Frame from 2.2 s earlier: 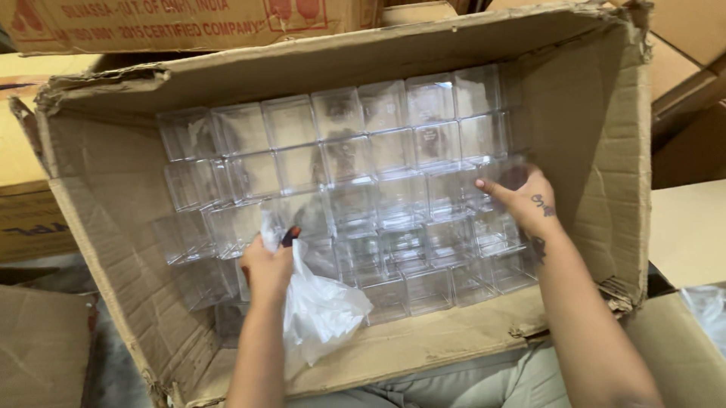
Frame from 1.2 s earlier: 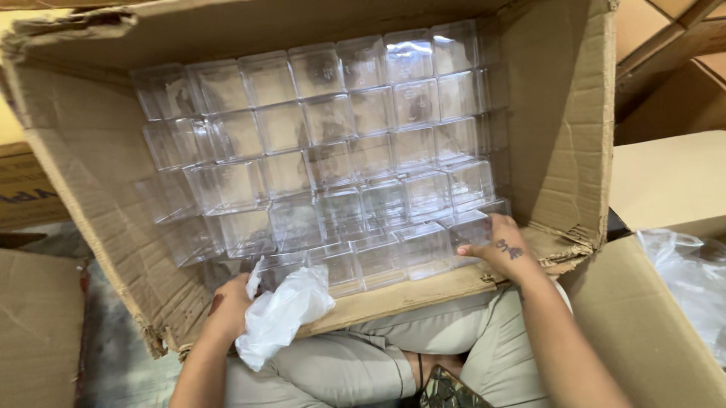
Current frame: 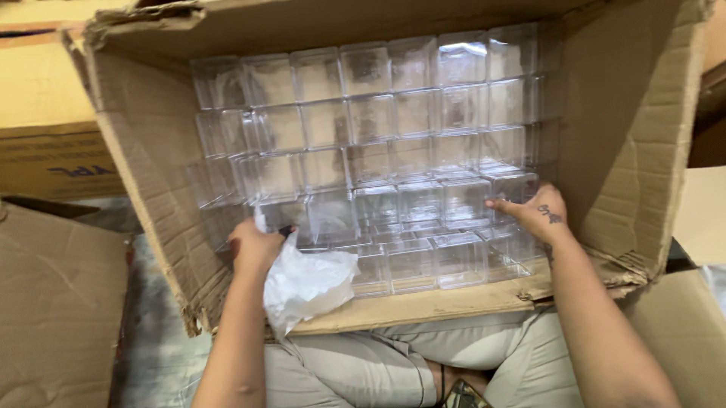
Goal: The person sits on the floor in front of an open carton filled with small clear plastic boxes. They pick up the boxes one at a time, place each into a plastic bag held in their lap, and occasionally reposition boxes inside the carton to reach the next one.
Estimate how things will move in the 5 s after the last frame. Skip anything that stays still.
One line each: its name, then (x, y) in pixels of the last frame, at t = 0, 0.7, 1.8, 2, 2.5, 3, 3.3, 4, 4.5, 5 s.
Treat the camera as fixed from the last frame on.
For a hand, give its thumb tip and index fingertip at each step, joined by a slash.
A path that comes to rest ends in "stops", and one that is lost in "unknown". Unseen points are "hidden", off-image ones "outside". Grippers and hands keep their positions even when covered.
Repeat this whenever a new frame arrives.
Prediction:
bunch of thin plastic bags: (306, 283) (272, 378) (269, 392) (303, 387) (254, 309) (243, 313) (310, 334) (357, 380) (260, 322) (262, 323)
row of clear plastic boxes: (403, 207) (408, 261) (387, 272) (403, 271) (409, 268) stops
pair of clear plastic boxes: hidden hidden hidden (307, 222) (302, 218) (274, 215) (367, 212) (393, 288) (401, 296) (401, 296)
small clear plastic box: hidden hidden hidden hidden hidden hidden (241, 222) (241, 222) (255, 224) (256, 223)
left hand: (296, 225)/(271, 221) (264, 297)/(230, 286) (264, 317)/(244, 295) (300, 315)/(276, 302) (242, 229)/(223, 242) (229, 207)/(207, 218) (294, 254)/(282, 247) (341, 317)/(328, 308) (289, 244)/(220, 212) (281, 249)/(233, 241)
right hand: (486, 204)/(533, 191) (535, 254)/(568, 220) (516, 288)/(543, 244) (516, 287)/(540, 247) (333, 234)/(352, 207) (285, 217)/(319, 209) (408, 232)/(425, 198) (446, 313)/(464, 284) (584, 271)/(613, 256) (622, 298)/(654, 284)

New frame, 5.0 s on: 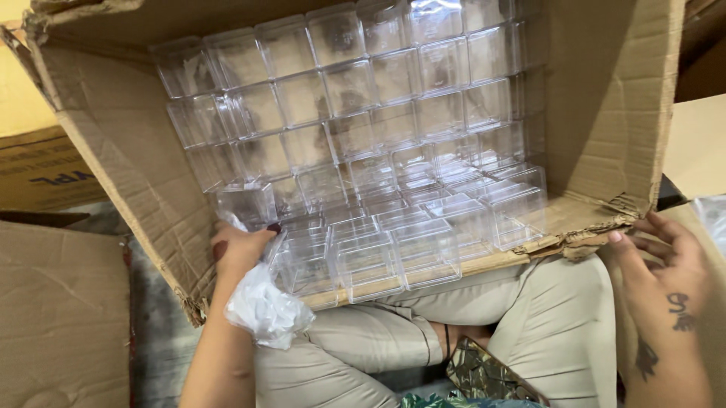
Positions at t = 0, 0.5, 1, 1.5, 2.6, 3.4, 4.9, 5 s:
bunch of thin plastic bags: (268, 304) (323, 312) (401, 372) (461, 374) (440, 387) (427, 391) (411, 389) (416, 391)
small clear plastic box: (247, 207) (314, 213) (374, 287) (448, 288) hidden hidden hidden hidden
left hand: (276, 231)/(227, 228) (345, 237)/(277, 197) (406, 299)/(343, 250) (479, 298)/(420, 252) (450, 374)/(434, 346) (428, 356)/(413, 337) (401, 336)/(402, 334) (388, 332)/(394, 332)
right hand: (615, 237)/(646, 220) (472, 306)/(551, 215) (529, 245)/(550, 204) (481, 332)/(500, 269) (562, 234)/(580, 213) (447, 370)/(444, 316) (426, 341)/(425, 339) (423, 336)/(422, 337)

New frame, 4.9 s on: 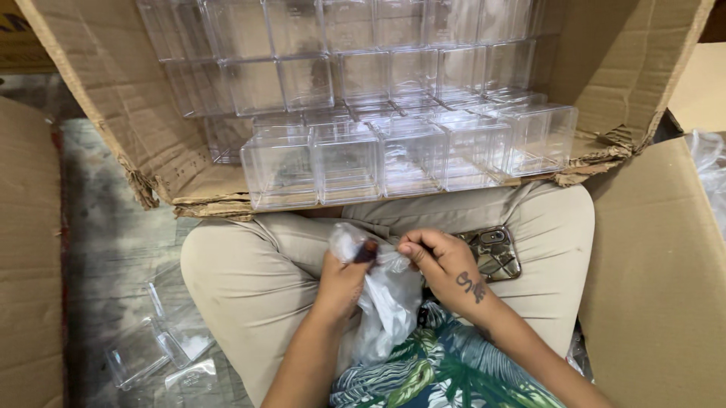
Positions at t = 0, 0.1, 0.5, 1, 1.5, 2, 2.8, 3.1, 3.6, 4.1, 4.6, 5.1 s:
bunch of thin plastic bags: (382, 295) (387, 295) (385, 298) (400, 302) (430, 335) (444, 305) (410, 280) (411, 278) (415, 285) (414, 288) (418, 286) (430, 294)
left hand: (376, 246)/(377, 246) (365, 240)/(369, 242) (345, 250)/(366, 243) (349, 234)/(367, 216) (396, 287)/(397, 272) (445, 272)/(436, 213) (422, 239)/(410, 224) (420, 244)/(411, 233) (427, 260)/(425, 242) (422, 253)/(427, 241) (403, 241)/(415, 233) (395, 223)/(409, 213)
right hand: (404, 248)/(403, 248) (403, 242)/(401, 245) (413, 198)/(405, 184) (343, 210)/(354, 175) (461, 260)/(444, 243) outside (451, 244)/(450, 227) (457, 230)/(453, 236) (477, 216)/(466, 230) (461, 243)/(457, 238) (489, 214)/(462, 238) (425, 176)/(425, 134)

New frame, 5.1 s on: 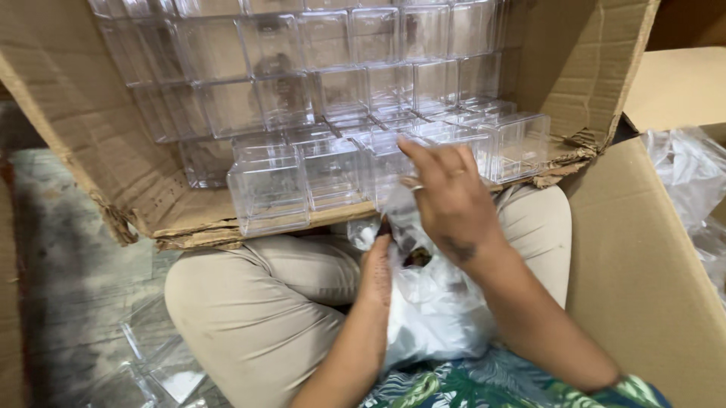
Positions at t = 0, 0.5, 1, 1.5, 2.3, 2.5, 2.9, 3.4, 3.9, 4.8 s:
bunch of thin plastic bags: (429, 304) (418, 298) (424, 306) (427, 311) (441, 306) (440, 312) (412, 309) (422, 307) (390, 319) (435, 268)
left hand: (385, 235)/(398, 224) (376, 241)/(396, 222) (385, 247)/(389, 251) (425, 295)/(421, 262) (412, 272)/(417, 238) (403, 278)/(413, 240) (401, 248)/(389, 221) (389, 280)/(388, 209) (380, 275)/(358, 264) (434, 269)/(423, 235)
right hand: (418, 188)/(417, 148) (421, 235)/(423, 212) (437, 258)/(438, 241) (450, 246)/(449, 227) (463, 238)/(464, 225) (447, 249)/(449, 237) (461, 290)/(457, 285) outside/(724, 236) (381, 332)/(372, 280) (425, 269)/(423, 245)

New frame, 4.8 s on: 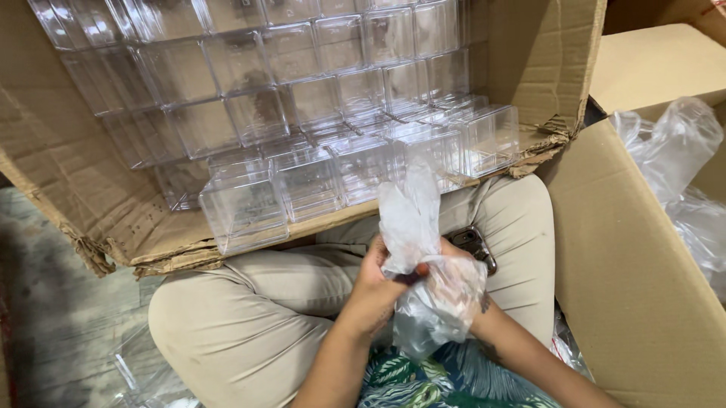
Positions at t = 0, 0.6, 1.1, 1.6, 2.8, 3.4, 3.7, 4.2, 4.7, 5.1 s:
bunch of thin plastic bags: (422, 266) (410, 280) (414, 290) (406, 290) (430, 291) (434, 294) (442, 285) (478, 224) (500, 250) (474, 270)
small clear plastic box: hidden hidden hidden hidden hidden hidden hidden (473, 156) (488, 194) (491, 235)
left hand: (420, 267)/(407, 235) (377, 253)/(377, 233) (396, 250)/(393, 237) (386, 251)/(387, 230) (410, 248)/(413, 241) (379, 251)/(393, 247) (398, 242)/(401, 227) (470, 167)/(435, 144) (489, 216)/(464, 165) (460, 227)/(466, 213)
right hand: (413, 269)/(409, 244) (414, 302)/(400, 274) (399, 274)/(409, 241) (401, 276)/(412, 250) (458, 243)/(450, 259) (458, 239)/(442, 256) (515, 224)/(512, 233) (509, 145)/(513, 144) (552, 191)/(542, 195) (534, 207)/(501, 201)

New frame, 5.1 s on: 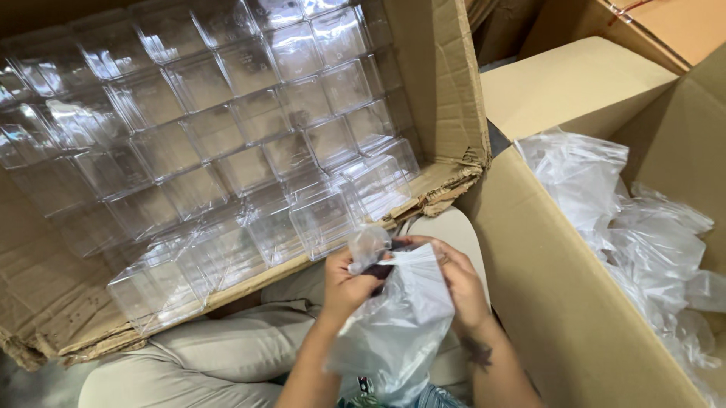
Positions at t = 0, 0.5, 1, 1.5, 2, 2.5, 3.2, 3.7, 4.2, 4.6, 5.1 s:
bunch of thin plastic bags: (391, 317) (388, 330) (346, 351) (355, 331) (348, 343) (367, 320) (347, 321) stops
small clear plastic box: (406, 278) (394, 306) (363, 386) (370, 324) (350, 328) (368, 301) (350, 293) (348, 297) (356, 301) (360, 306) (357, 309)
left hand: (383, 272)/(387, 256) (371, 271)/(368, 259) (359, 276)/(356, 269) (334, 334)/(354, 271) (324, 370)/(337, 268) (353, 339)/(383, 295) (324, 314)/(353, 270) (347, 320)/(357, 270) (356, 318)/(366, 274) (359, 328)/(369, 276) (355, 324)/(367, 282)
right hand: (433, 248)/(404, 244) (422, 261)/(402, 269) outside/(373, 334) (372, 363)/(389, 312) (372, 349)/(380, 295) (405, 321)/(426, 282) (385, 302)/(394, 275) (370, 344)/(390, 272) (373, 351)/(393, 262) (381, 355)/(386, 272) (368, 360)/(372, 285)

